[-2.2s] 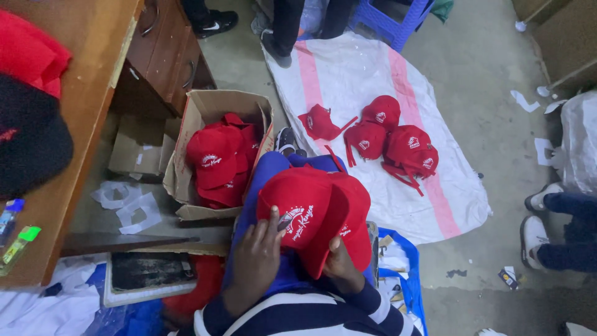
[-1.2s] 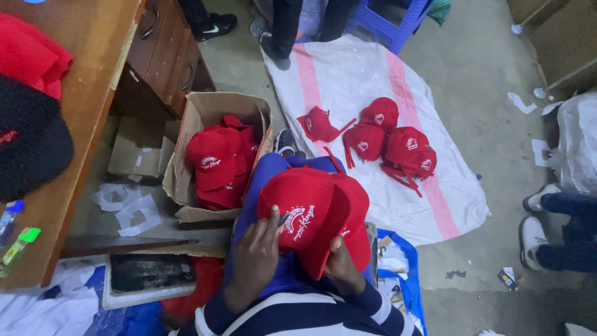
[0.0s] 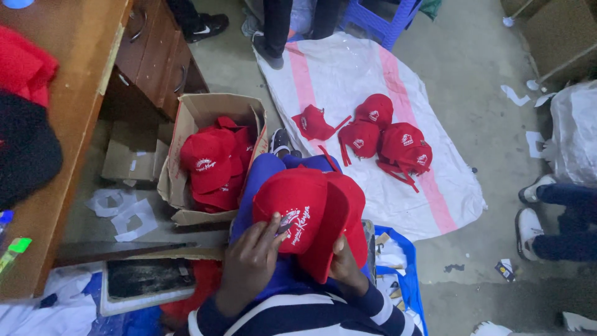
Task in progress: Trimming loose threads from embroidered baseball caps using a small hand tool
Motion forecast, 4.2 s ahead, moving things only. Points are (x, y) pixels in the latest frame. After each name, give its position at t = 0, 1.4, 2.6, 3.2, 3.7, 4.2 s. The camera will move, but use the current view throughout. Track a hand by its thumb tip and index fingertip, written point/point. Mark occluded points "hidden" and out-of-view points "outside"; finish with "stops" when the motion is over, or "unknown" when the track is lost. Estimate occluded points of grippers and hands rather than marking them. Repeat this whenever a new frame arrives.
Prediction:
red embroidered baseball cap: (297, 213) (298, 216) (298, 217) (299, 218) (297, 224) (292, 234)
small thread snips: (283, 227) (284, 230) (288, 228) (288, 233) (283, 236) (282, 242)
left hand: (282, 236)/(277, 216) (277, 241)/(283, 220) (280, 238)/(287, 222) (281, 241)/(289, 228) (279, 246)/(288, 228) (273, 244)/(278, 239)
right hand: (341, 241)/(315, 219) (351, 232)/(322, 215) (342, 237)/(319, 213) (342, 245)/(314, 213) (344, 250)/(313, 220) (333, 250)/(305, 220)

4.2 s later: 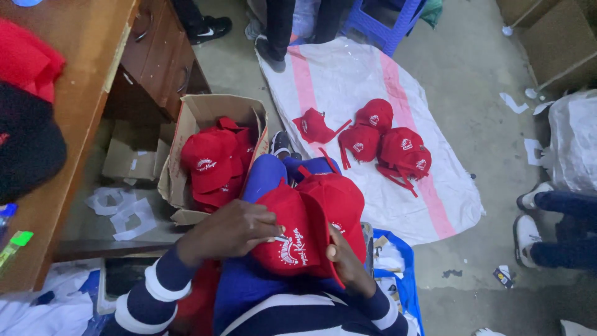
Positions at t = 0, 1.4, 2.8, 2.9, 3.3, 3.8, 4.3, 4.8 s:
red embroidered baseball cap: (291, 231) (298, 208) (301, 206) (301, 205) (302, 204) (303, 203) (300, 208) (299, 209)
small thread snips: (281, 239) (290, 229) (291, 228) (292, 227) (293, 223) (293, 225) (244, 223) (279, 221)
left hand: (272, 241)/(277, 237) (289, 240)/(287, 220) (292, 238)/(285, 219) (293, 238)/(285, 219) (291, 235)/(288, 218) (295, 237)/(289, 215) (256, 217)/(261, 192) (281, 230)/(276, 207)
right hand: (331, 248)/(304, 219) (340, 223)/(316, 210) (342, 233)/(319, 211) (341, 233)/(318, 211) (336, 235)/(321, 211) (341, 234)/(316, 211) (347, 232)/(328, 210) (347, 240)/(327, 216)

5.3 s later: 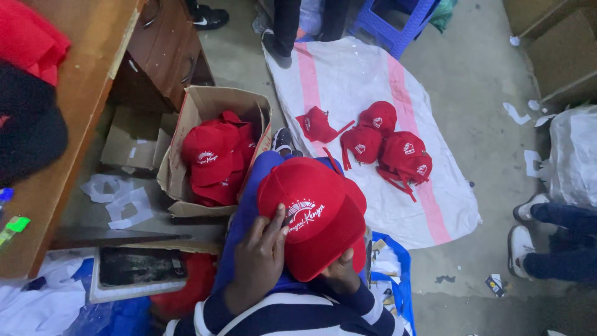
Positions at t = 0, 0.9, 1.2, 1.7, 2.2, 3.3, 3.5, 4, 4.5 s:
left hand: (287, 231)/(283, 207) (282, 227)/(284, 208) (280, 226)/(284, 208) (286, 233)/(291, 210) (281, 237)/(294, 217) stops
right hand: (351, 252)/(330, 220) (356, 252)/(334, 221) (353, 254)/(335, 223) (350, 242)/(327, 217) (355, 233)/(331, 212) (353, 231)/(324, 213) (354, 232)/(324, 214) (356, 230)/(330, 215) (367, 238)/(342, 224)

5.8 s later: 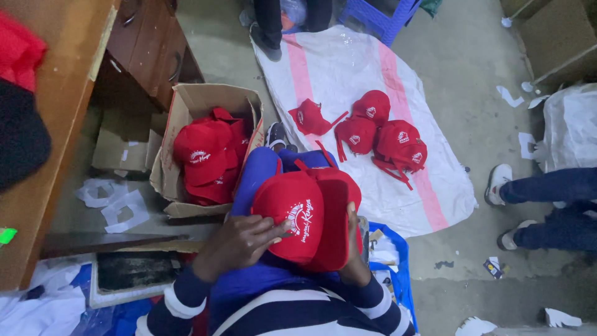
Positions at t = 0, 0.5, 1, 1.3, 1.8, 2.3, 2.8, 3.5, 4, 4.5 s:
red embroidered baseball cap: (297, 217) (296, 218) (294, 209) (277, 203) (261, 186) (240, 234) (272, 212) (276, 228) (275, 215) (273, 218)
small thread snips: (284, 231) (280, 226) (240, 233) (230, 216) (261, 242) (257, 248) (206, 227) (224, 230) (277, 234) (276, 232)
left hand: (274, 240)/(290, 226) (266, 238)/(286, 223) (266, 253)/(270, 222) (246, 212)/(252, 190) (262, 242)/(271, 214) (272, 248)/(278, 241) (212, 217)/(221, 191) (228, 232)/(229, 202) (276, 246)/(275, 224) (280, 243)/(272, 222)
right hand: (368, 252)/(342, 239) (346, 214)/(319, 203) (324, 242)/(305, 212) (282, 277)/(293, 220) (266, 250)/(259, 244) (281, 218)/(265, 230) (284, 251)/(282, 235) (294, 231)/(289, 227) (287, 237)/(298, 237) (285, 240)/(285, 233)

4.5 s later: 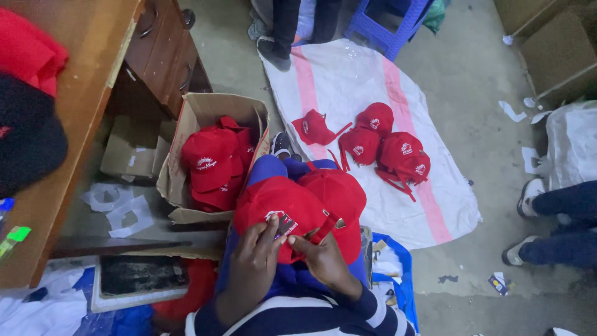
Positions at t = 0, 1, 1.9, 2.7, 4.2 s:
left hand: (284, 240)/(277, 218) (272, 239)/(274, 219) (273, 238)/(275, 220) (271, 237)/(275, 217) (266, 229)/(284, 213)
right hand: (289, 236)/(289, 229) (288, 239)/(285, 219) (288, 238)/(288, 214) (293, 232)/(294, 221) (292, 235)/(298, 229)

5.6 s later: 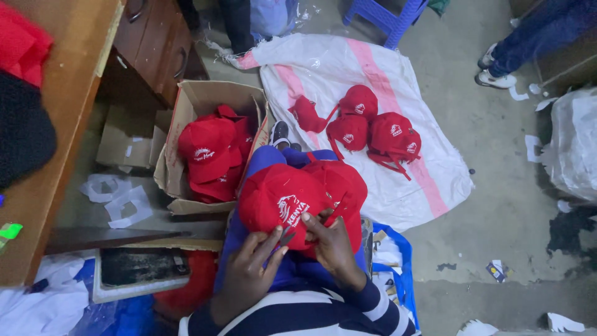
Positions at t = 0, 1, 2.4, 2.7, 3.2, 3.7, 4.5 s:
red embroidered baseball cap: (282, 203) (282, 205) (280, 216) (256, 211) (264, 197) (265, 201) (266, 195)
small thread snips: (285, 240) (286, 238) (261, 266) hidden hidden hidden hidden
left hand: (285, 249)/(280, 228) (286, 249)/(279, 229) (281, 267)/(278, 275) (276, 239)/(274, 226) (286, 242)/(291, 229) (275, 248)/(283, 231) (281, 233)/(276, 222)
right hand: (304, 214)/(316, 220) (301, 217)/(311, 231) (346, 194)/(305, 192) (290, 227)/(281, 220) (282, 215)/(283, 186) (283, 228)/(281, 222) (286, 214)/(283, 205)

